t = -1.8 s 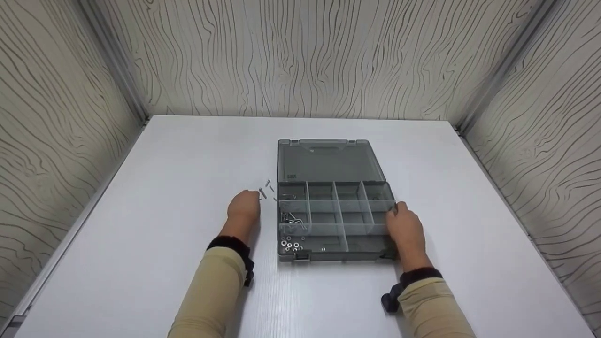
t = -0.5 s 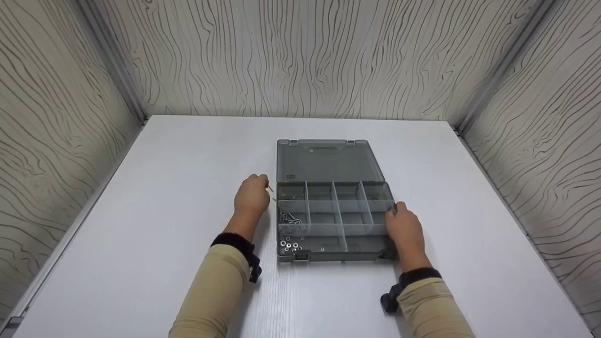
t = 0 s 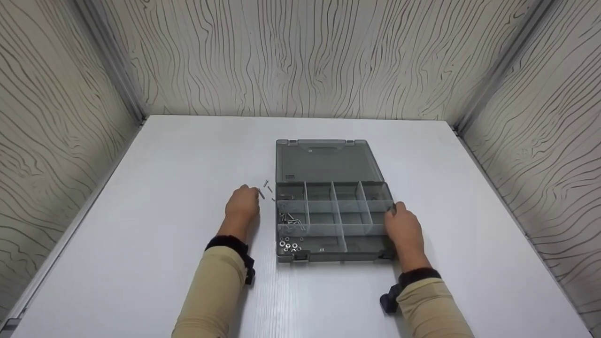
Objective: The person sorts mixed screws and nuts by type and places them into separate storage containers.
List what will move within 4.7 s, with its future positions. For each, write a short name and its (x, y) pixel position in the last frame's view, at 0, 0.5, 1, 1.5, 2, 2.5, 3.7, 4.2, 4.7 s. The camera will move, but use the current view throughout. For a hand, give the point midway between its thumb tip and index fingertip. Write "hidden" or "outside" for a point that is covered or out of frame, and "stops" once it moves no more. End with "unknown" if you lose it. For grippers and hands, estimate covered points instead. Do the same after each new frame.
long thick silver bolt: (261, 193) (261, 193) (261, 193) (261, 193) (261, 193) (261, 193) (263, 205) (276, 197) hidden
left hand: (263, 207) (266, 208) (281, 196) (292, 198) (275, 196) (255, 199) (264, 210) (280, 203) (299, 217)

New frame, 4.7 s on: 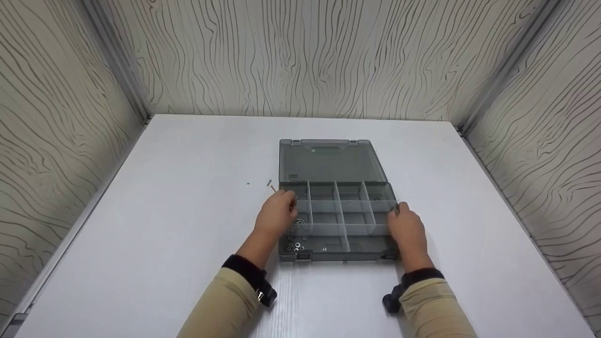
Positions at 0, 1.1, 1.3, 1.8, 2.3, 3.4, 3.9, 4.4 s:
left hand: (301, 216) (264, 195) (261, 195) (259, 203) (260, 204) (296, 201) (284, 197) (286, 214)

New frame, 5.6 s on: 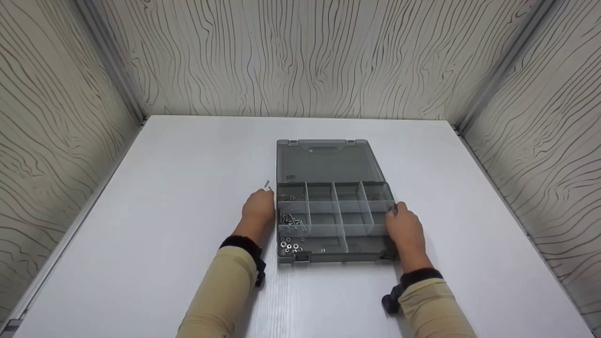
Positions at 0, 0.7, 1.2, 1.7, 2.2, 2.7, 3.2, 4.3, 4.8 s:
short thick silver bolt: (267, 183) (267, 183) hidden hidden hidden (265, 182) (251, 187) (251, 187) hidden
left hand: (279, 207) (274, 208) (287, 203) (285, 197) (280, 197) (279, 204) (278, 204) (275, 224) (283, 203)

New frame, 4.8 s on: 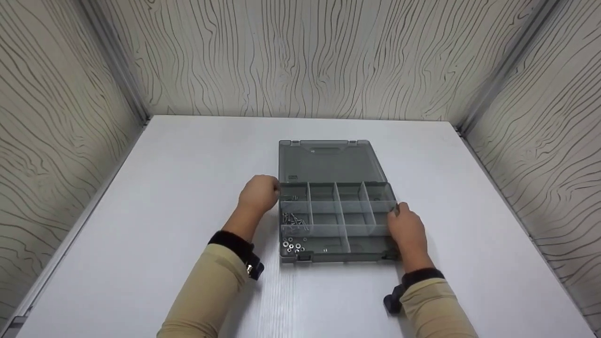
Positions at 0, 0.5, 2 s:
left hand: (285, 203) (298, 215) (289, 204)

